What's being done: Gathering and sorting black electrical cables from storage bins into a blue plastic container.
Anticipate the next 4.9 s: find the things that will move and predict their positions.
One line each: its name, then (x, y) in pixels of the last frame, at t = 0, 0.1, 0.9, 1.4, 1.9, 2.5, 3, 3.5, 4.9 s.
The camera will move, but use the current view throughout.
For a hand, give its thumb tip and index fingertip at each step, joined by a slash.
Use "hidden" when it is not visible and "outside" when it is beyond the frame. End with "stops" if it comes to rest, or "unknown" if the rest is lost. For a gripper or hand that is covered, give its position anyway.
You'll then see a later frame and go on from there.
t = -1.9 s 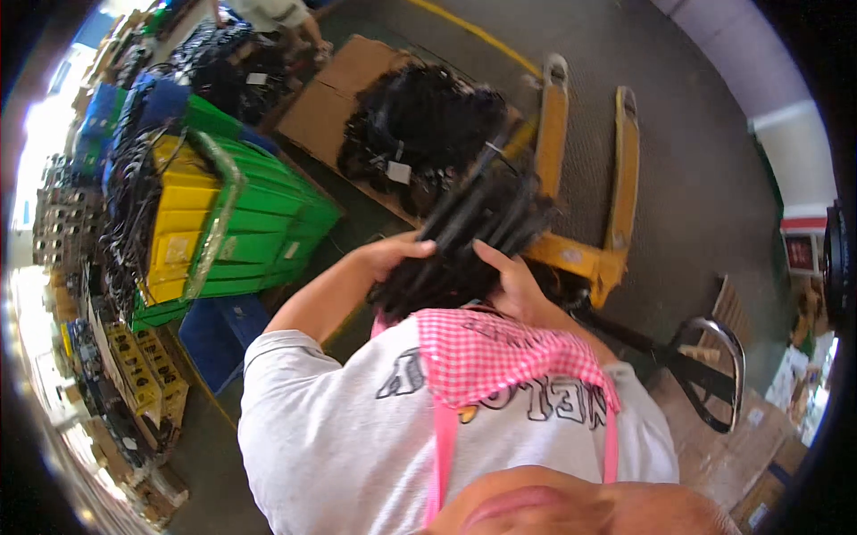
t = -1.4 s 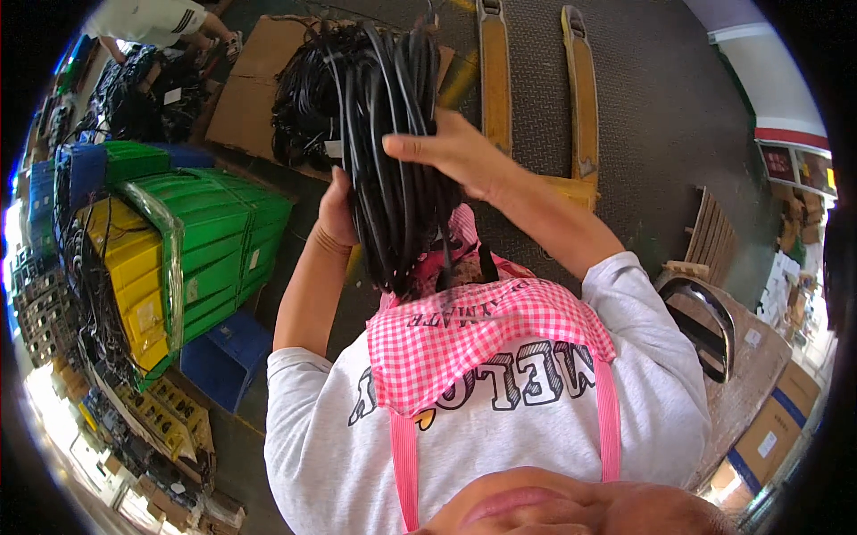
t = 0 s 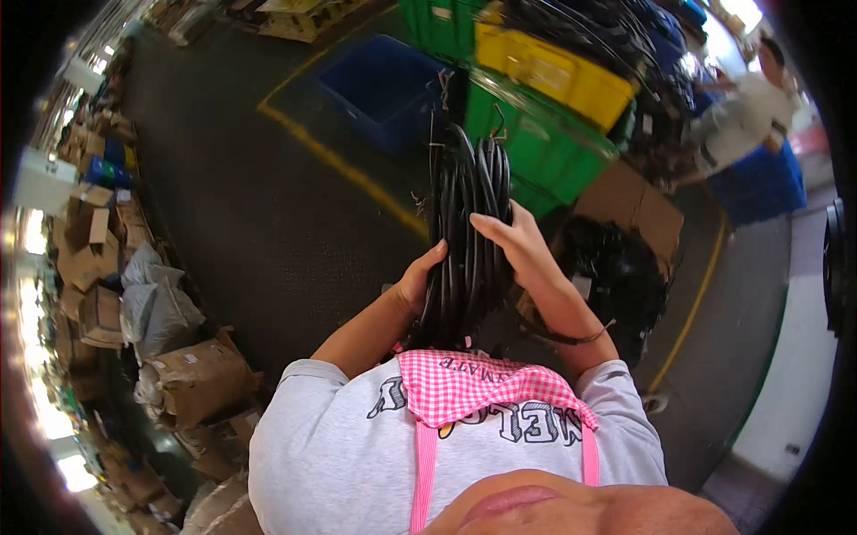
coiled black cable bundle: (469, 227) (446, 195) (346, 6) (373, 101) (396, 112) (396, 112) (396, 111) (403, 227) (403, 227)
blue plastic bin: (382, 88) (382, 88) (382, 88) (382, 88) (382, 88) (384, 105) (383, 99) (384, 101) (363, 136)
left hand: (441, 236)/(480, 240) (414, 197)/(460, 200) outside (359, 75)/(374, 84) (371, 89)/(372, 98) (320, 112)/(319, 116) (321, 89)/(318, 93) (346, 87)/(342, 87) (343, 75)/(343, 71)
right hand: (480, 215)/(477, 204) (444, 168)/(444, 164) outside (365, 71)/(374, 72) (433, 86)/(444, 90) (397, 139)/(396, 145) (422, 104)/(418, 106) (434, 132)/(449, 143) (348, 210)/(354, 225)

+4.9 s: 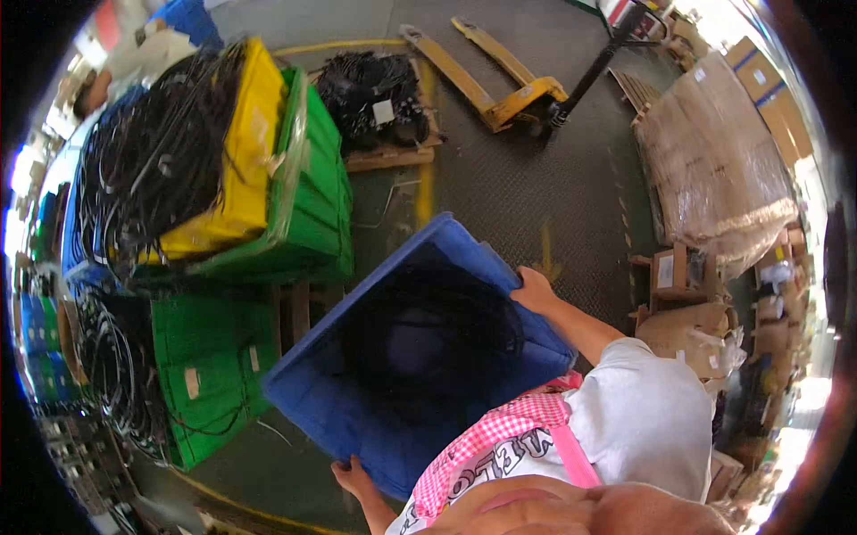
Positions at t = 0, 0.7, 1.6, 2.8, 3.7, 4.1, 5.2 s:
blue plastic bin: (422, 354) (525, 193) (466, 40) (499, 59) (505, 49) (502, 59) (494, 47)
left hand: (351, 459)/(344, 464) (411, 230)/(398, 234) (386, 65)/(380, 70) (478, 68)/(473, 72) (438, 70)/(432, 76) (459, 89)/(454, 97) (519, 230)/(512, 235)
right hand: (510, 294)/(515, 280) (603, 218)/(606, 213) (539, 66)/(542, 68) (558, 69)/(561, 64) (475, 81)/(481, 85) (473, 90)/(482, 98) (557, 106)/(554, 107)

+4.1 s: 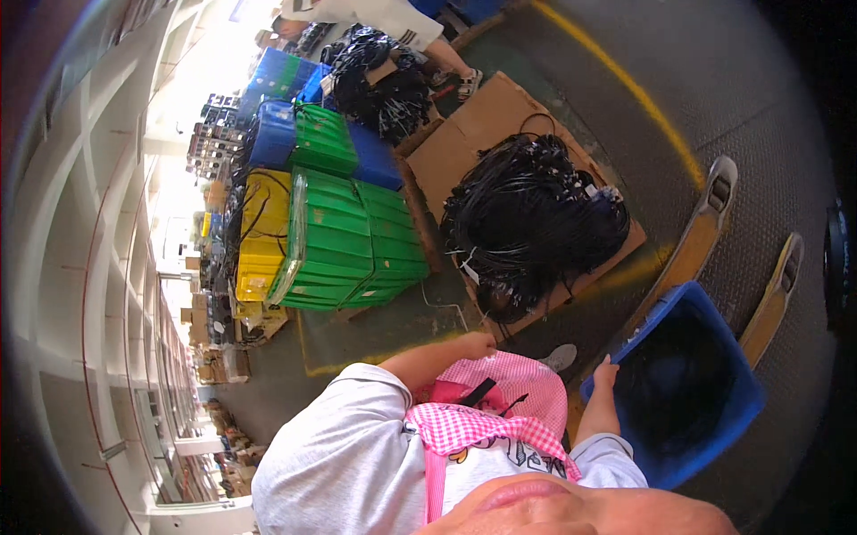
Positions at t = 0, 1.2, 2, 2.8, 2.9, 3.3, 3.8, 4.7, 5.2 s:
blue plastic bin: (676, 385) (689, 355) stops
yellow pallet jack: (589, 395) (589, 395) (531, 502) (539, 531) (544, 531) (620, 532) (619, 444) stops
left hand: (494, 354)/(491, 349) (412, 418)/(414, 412) (423, 470)/(429, 464) outside outside outside/(396, 527) (554, 510)/(551, 500) (720, 473)/(711, 471) (821, 339)/(813, 334)
right hand: (609, 353)/(612, 365) (481, 474)/(494, 471) outside unknown

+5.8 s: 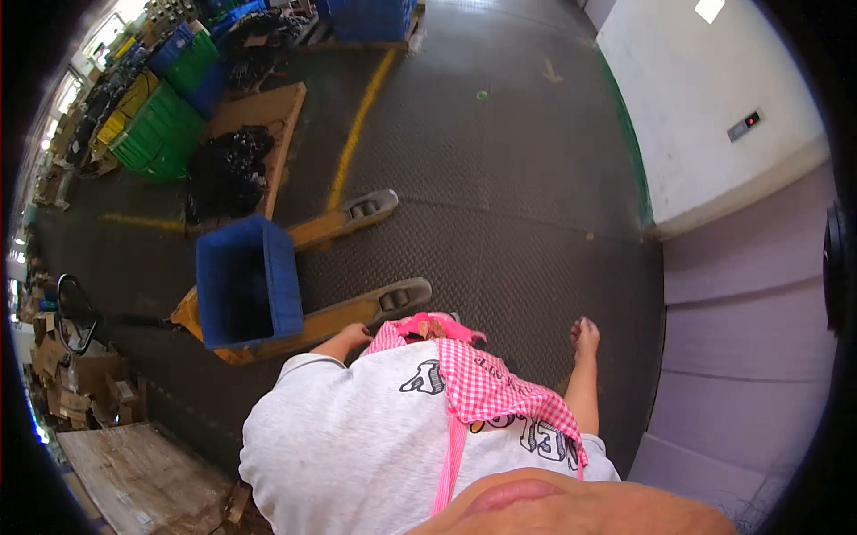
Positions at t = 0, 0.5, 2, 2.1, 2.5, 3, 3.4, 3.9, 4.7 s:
left hand: (375, 343)/(368, 336) (438, 202)/(435, 200) (364, 82)/(363, 87) (361, 79)/(360, 84) (333, 92)/(333, 96) (300, 34)/(299, 37) outside outside outside
right hand: (583, 319)/(579, 318) (548, 270)/(549, 272) (467, 49)/(467, 53) (447, 30)/(449, 33) outside outside outside outside outside

